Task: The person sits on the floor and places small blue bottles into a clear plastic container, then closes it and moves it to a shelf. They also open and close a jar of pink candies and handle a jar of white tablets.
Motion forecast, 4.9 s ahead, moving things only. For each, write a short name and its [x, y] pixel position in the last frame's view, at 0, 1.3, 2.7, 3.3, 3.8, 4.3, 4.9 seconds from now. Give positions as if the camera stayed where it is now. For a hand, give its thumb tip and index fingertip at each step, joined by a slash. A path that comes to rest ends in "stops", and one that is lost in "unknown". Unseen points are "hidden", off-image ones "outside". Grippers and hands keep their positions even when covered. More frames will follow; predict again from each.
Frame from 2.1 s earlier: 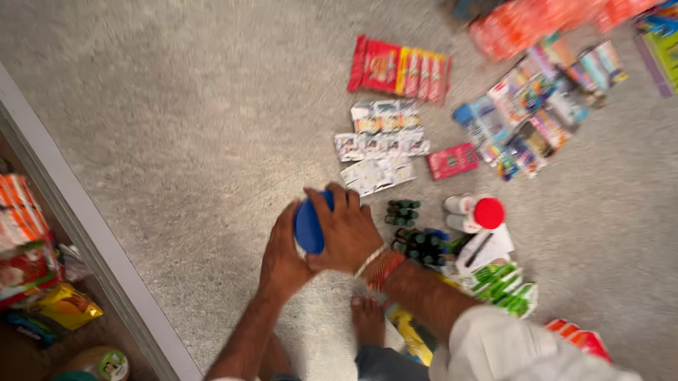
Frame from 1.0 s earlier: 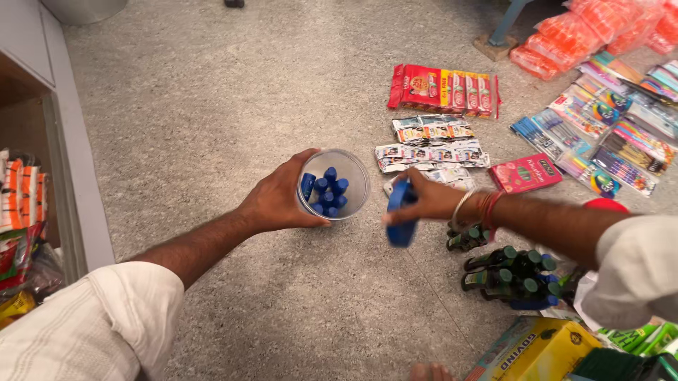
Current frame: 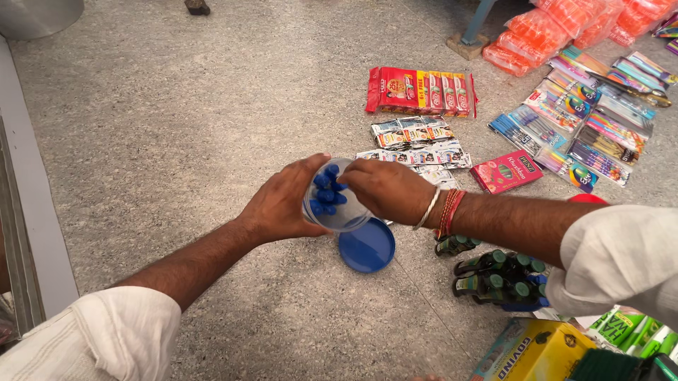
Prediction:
clear plastic container: [338, 196] [370, 200] [318, 183] [320, 183] [320, 186] [323, 184] [313, 171]
small blue bottle: hidden hidden [337, 167] [333, 166] [339, 161] [337, 160] [371, 177]
left hand: [330, 235]/[328, 155] [365, 247]/[374, 162] [313, 228]/[294, 147] [316, 227]/[298, 147] [316, 229]/[298, 148] [319, 227]/[301, 144] [317, 216]/[283, 140]
right hand: [355, 193]/[342, 181] [350, 211]/[338, 196] [353, 164]/[351, 151] [352, 160]/[347, 145] [345, 159]/[351, 142] [345, 162]/[345, 143] [371, 177]/[381, 162]

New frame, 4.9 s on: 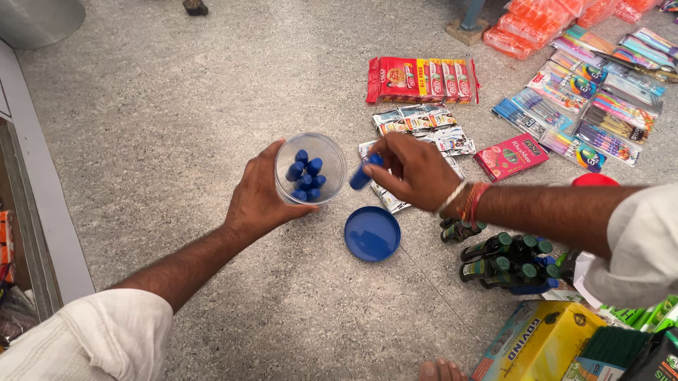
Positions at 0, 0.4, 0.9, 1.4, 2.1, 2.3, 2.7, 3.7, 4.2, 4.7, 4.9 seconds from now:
clear plastic container: [310, 169] [320, 181] [322, 179] [322, 185] [308, 171] [316, 170] [314, 166] [313, 165] [326, 179] [333, 190] [336, 191]
small blue bottle: [366, 173] [374, 218] stops
pair of small blue bottles: hidden hidden hidden hidden [301, 185] [335, 167] [361, 197] [367, 232] stops
left hand: [317, 214]/[279, 140] [320, 225]/[294, 145] [321, 222]/[300, 143] [319, 224]/[306, 145] [318, 218]/[289, 138] [320, 215]/[285, 137] [321, 211]/[280, 137] [320, 211]/[279, 137] [325, 223]/[300, 144] [328, 231]/[316, 153] [328, 230]/[320, 153]
right hand: [368, 173]/[378, 157] [384, 223]/[375, 210] [356, 176]/[354, 164] [312, 187]/[299, 181] [322, 187]/[309, 177] [355, 155]/[348, 137] [377, 179]/[371, 163] [378, 233]/[365, 216] [351, 181]/[348, 171] [343, 207]/[329, 203] [338, 207]/[323, 194]

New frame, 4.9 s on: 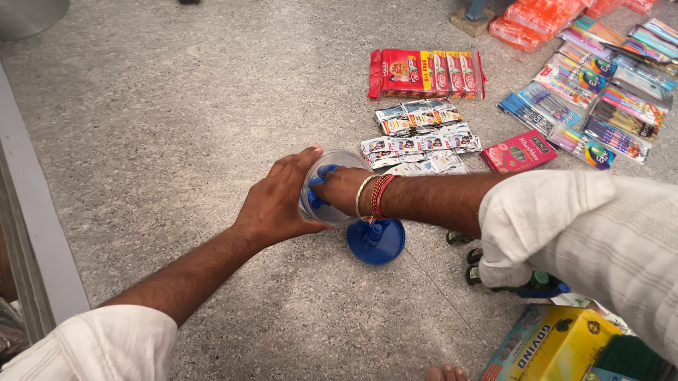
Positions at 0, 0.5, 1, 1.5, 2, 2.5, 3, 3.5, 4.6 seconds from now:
clear plastic container: [335, 189] [338, 190] [335, 196] [333, 191] [335, 193] [332, 186] [331, 180] [337, 190] [331, 176]
left hand: [326, 230]/[318, 149] [329, 230]/[323, 151] [330, 233]/[327, 156] [331, 228]/[321, 149] [327, 232]/[320, 153] [328, 230]/[310, 145] [329, 227]/[302, 145] [334, 233]/[315, 150] [327, 223]/[298, 136]
right hand: [336, 206]/[321, 193] [327, 200]/[323, 194] [328, 201]/[326, 190] [336, 183]/[327, 179] [333, 201]/[326, 188] [355, 168]/[338, 163] [367, 151]/[354, 149] [325, 186]/[323, 169] [363, 147]/[367, 148]

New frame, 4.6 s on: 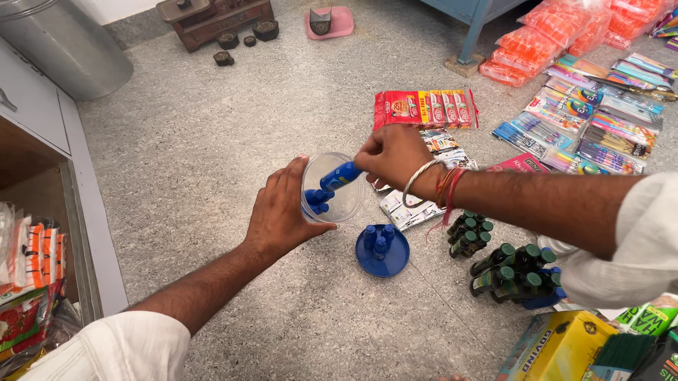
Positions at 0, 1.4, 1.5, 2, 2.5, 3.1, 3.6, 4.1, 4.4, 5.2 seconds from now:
clear plastic container: [333, 188] [327, 189] [327, 182] [334, 177] [335, 178] [333, 192] [333, 195] [325, 196] [316, 194] [296, 230]
small blue bottle: [341, 176] [328, 183] [327, 177] [337, 177] [339, 178] [335, 183] [334, 182] [333, 181] [333, 180] [321, 234]
blue Nihar oil bottle: hidden hidden hidden hidden [537, 258] [368, 172] [333, 190] [304, 206] [300, 206] [281, 243]
left hand: [332, 231]/[303, 156] [332, 232]/[294, 157] [329, 228]/[292, 154] [338, 218]/[300, 149] [341, 220]/[301, 150] [333, 234]/[304, 159] [336, 238]/[309, 160] [333, 240]/[303, 162] [324, 238]/[290, 163] [285, 277]/[292, 193]
right hand: [358, 161]/[363, 163] [393, 173]/[392, 161] [406, 270]/[407, 253] outside/[437, 377] outside [386, 175]/[391, 161] [324, 209]/[317, 198] [327, 194]/[319, 186] [376, 151]/[373, 148] [329, 198]/[323, 188]

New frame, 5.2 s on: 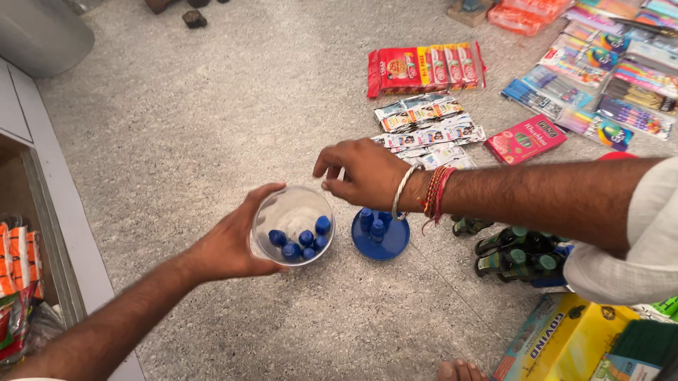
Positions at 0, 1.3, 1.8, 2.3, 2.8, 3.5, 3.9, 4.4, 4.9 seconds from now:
clear plastic container: [293, 225] [293, 239] stops
blue Nihar oil bottle: [278, 238] hidden [285, 228] [290, 191] [299, 194] [281, 205] [278, 221] [279, 231] [290, 225]
left hand: [285, 275]/[287, 181] [271, 201]/[290, 193] [276, 198]/[291, 191] [276, 196]/[294, 187] [298, 211]/[300, 193] [291, 209]/[279, 190] [282, 227]/[266, 208] [271, 230]/[263, 214] [265, 220]/[263, 212]
right hand: [329, 185]/[322, 175] [295, 242]/[293, 233] [299, 222]/[293, 204] [307, 156]/[301, 146] [310, 155]/[302, 149] [293, 185]/[279, 170] [302, 201]/[288, 187] [308, 205]/[295, 193] [303, 202]/[297, 194]

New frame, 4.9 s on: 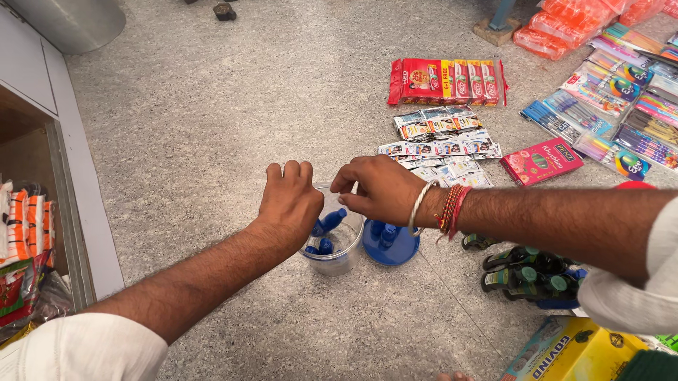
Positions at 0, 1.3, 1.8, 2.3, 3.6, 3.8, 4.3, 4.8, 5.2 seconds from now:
left hand: [299, 216]/[298, 208] [321, 216]/[339, 205] [327, 215]/[335, 203] [315, 197]/[327, 193] [318, 203]/[324, 196] [318, 202]/[327, 195] [321, 202]/[328, 195] [320, 204]/[328, 199] [314, 195]/[320, 187]
right hand: [344, 202]/[338, 193] [362, 262]/[363, 251] [354, 240]/[348, 235] [343, 227]/[335, 226] [339, 236]/[347, 233] [337, 221]/[345, 225] [344, 232]/[349, 229] [334, 217]/[337, 223] [439, 184]/[446, 187]

